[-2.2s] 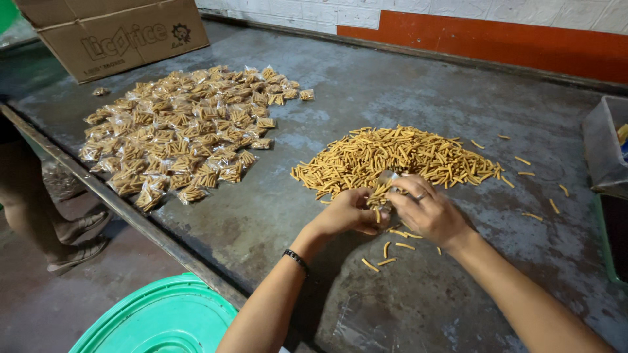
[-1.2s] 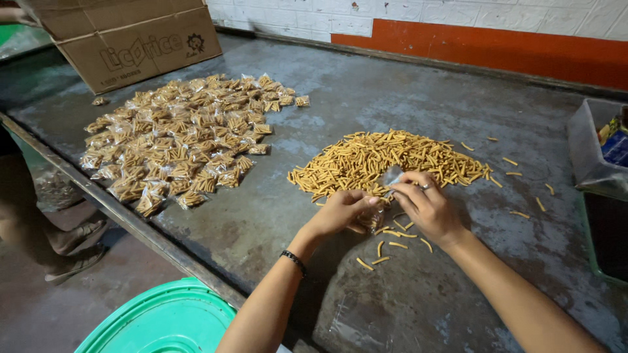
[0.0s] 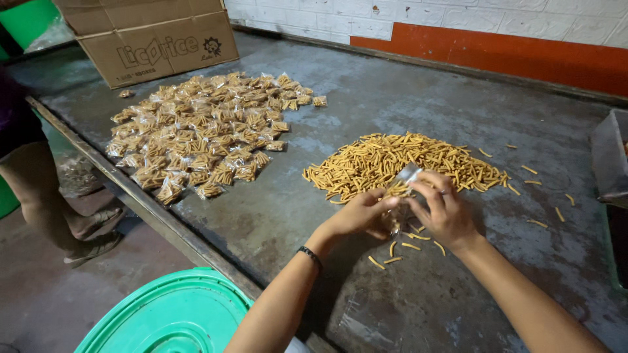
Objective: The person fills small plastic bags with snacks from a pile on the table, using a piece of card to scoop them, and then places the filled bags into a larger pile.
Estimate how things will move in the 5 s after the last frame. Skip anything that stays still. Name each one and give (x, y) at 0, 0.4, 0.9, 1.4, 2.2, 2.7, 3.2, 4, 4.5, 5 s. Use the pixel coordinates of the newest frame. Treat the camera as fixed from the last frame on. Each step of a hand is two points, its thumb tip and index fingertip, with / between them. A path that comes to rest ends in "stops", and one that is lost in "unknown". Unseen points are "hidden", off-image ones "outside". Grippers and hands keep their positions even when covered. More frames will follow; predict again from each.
folded silver card scoop: (405, 176) (415, 177) (444, 160) (474, 217) stops
left hand: (398, 201)/(396, 203) (401, 217)/(399, 212) (400, 206)/(400, 207) (400, 216)/(397, 212) (397, 216)/(394, 214) (397, 219)/(395, 202) (400, 220)/(401, 214) (396, 217)/(397, 203) (390, 210)/(391, 198) (397, 222)/(398, 208)
right hand: (407, 197)/(411, 182) (420, 188)/(418, 180) (447, 171)/(452, 166) (406, 193)/(402, 190) (399, 205)/(397, 189) (407, 189)/(403, 175) (397, 198)/(397, 203) (400, 199)/(410, 208) (393, 210)/(399, 209) (400, 197)/(401, 199)

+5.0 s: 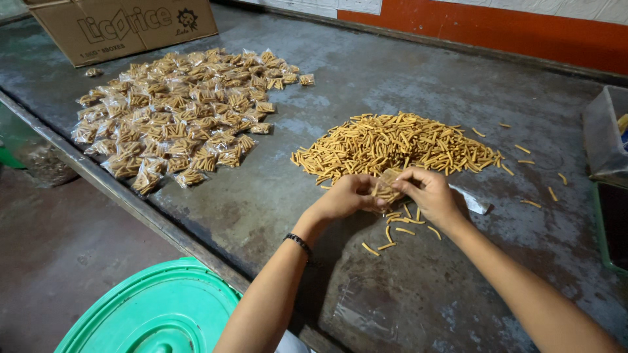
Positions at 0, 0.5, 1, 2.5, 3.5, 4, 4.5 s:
folded silver card scoop: (470, 200) (470, 200) (470, 200) (470, 200) (455, 177) hidden hidden
small clear plastic snack bag: (388, 187) (388, 185) (384, 181) (215, 144) hidden hidden hidden
small clear plastic snack bag: hidden hidden hidden hidden (370, 291) (380, 253) (340, 203)
left hand: (388, 206)/(389, 191) (387, 191)/(386, 182) (382, 174)/(380, 169) (197, 131)/(186, 132) (369, 296)/(360, 265) (358, 234)/(370, 247) (333, 190)/(358, 200)
right hand: (392, 180)/(392, 182) (390, 183)/(394, 181) (394, 181)/(397, 178) (388, 183)/(391, 190) (454, 197)/(464, 176) (468, 191)/(468, 168) (467, 161)/(487, 140)

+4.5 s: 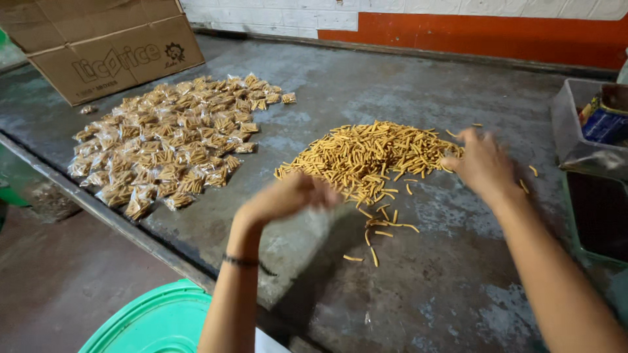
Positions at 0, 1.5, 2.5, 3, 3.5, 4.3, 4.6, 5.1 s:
folded silver card scoop: hidden (387, 158) (372, 165) (369, 166) (371, 164) (363, 171) (362, 167) (395, 153)
small clear plastic snack bag: (320, 211) (337, 196) (344, 201) (347, 199) (345, 196) (352, 197) (360, 205) (362, 198)
left hand: (313, 199)/(337, 206) (338, 182)/(337, 193) (351, 182)/(351, 191) (349, 179)/(348, 197) (345, 178)/(341, 191) (351, 180)/(350, 198) (361, 190)/(361, 194) (370, 204)/(369, 201)
right hand: (443, 161)/(460, 139) (389, 174)/(386, 171) (383, 176)/(378, 174) (377, 179)/(370, 178) (383, 174)/(379, 173) (373, 179)/(368, 179) (367, 183)/(366, 177) (403, 163)/(406, 149)

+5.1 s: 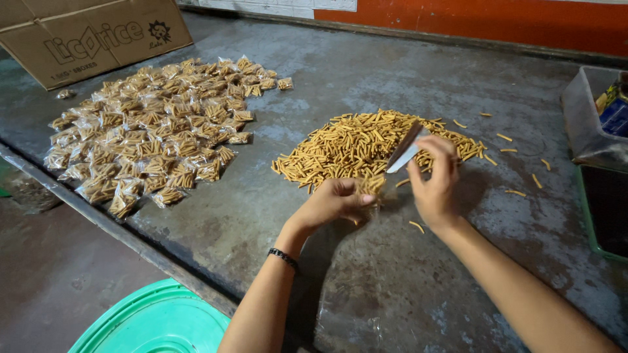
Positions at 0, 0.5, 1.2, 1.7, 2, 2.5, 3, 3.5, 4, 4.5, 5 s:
folded silver card scoop: (407, 148) (408, 161) stops
small clear plastic snack bag: (368, 194) (365, 198) (363, 191) (365, 189) (363, 199) (363, 199) (365, 199) (367, 194) (348, 168) (347, 169) (372, 190)
left hand: (376, 201)/(374, 197) (374, 203)/(373, 198) (370, 202)/(368, 195) (372, 196)/(373, 191) (373, 198)/(375, 194) (376, 199)/(375, 198) (379, 202)/(378, 201) (379, 200)/(381, 189) (363, 176)/(361, 170) (360, 174)/(359, 168) (383, 197)/(382, 169)
right hand: (412, 157)/(417, 143) (369, 181)/(366, 177) (373, 177)/(371, 171) (380, 166)/(377, 160) (373, 192)/(368, 186) (377, 187)/(375, 183) (379, 188)/(377, 184) (388, 159)/(390, 142) (404, 247)/(411, 254) (375, 176)/(373, 175) (368, 172)/(365, 163)

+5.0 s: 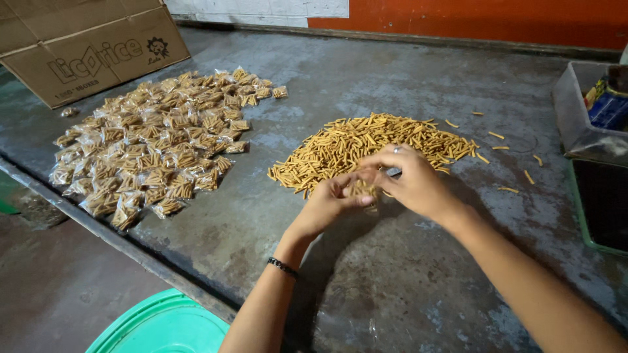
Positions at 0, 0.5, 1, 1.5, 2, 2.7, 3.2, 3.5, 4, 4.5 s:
small clear plastic snack bag: (364, 192) (366, 189) (358, 178) (361, 178) (364, 180) (136, 159) hidden hidden hidden hidden
small clear plastic snack bag: hidden hidden hidden hidden hidden hidden hidden (358, 315) (356, 290) (359, 286)
left hand: (376, 198)/(375, 171) (365, 182)/(364, 177) (358, 180)/(348, 177) (356, 169)/(344, 177) (359, 179)/(360, 167) (131, 145)/(128, 156) (142, 158)/(164, 141) (355, 318)/(351, 272) (340, 278)/(338, 275) (345, 291)/(336, 264)
right hand: (359, 175)/(356, 166) (367, 179)/(369, 179) (366, 175)/(373, 174) (366, 167)/(374, 175) (375, 167)/(370, 171) (356, 190)/(362, 204) (355, 191)/(359, 203) (356, 183)/(353, 191) (394, 159)/(387, 162) (404, 167)/(403, 160)

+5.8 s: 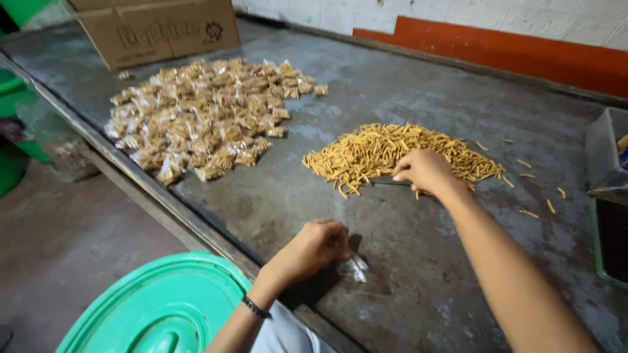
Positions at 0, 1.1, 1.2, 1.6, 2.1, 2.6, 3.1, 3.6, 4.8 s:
folded silver card scoop: (390, 179) (420, 166) (412, 169) (416, 170) (393, 181) (402, 179) (416, 170) (405, 172) (405, 172)
small clear plastic snack bag: (353, 266) (363, 197) (365, 196) (364, 194) (383, 206) (389, 213) (386, 211) (381, 204) (381, 209)
left hand: (351, 257)/(345, 248) (363, 185)/(362, 187) (363, 185)/(364, 186) (369, 181)/(368, 182) (386, 205)/(387, 195) (389, 213)/(392, 208) (395, 219)/(396, 212) (389, 218)/(394, 194) (390, 216)/(389, 194)
right hand: (394, 180)/(392, 177) (417, 178)/(415, 173) (414, 180)/(412, 177) (420, 178)/(418, 175) (403, 183)/(406, 177) (411, 183)/(411, 182) (430, 174)/(424, 175) (391, 196)/(392, 192) (386, 194)/(388, 185)

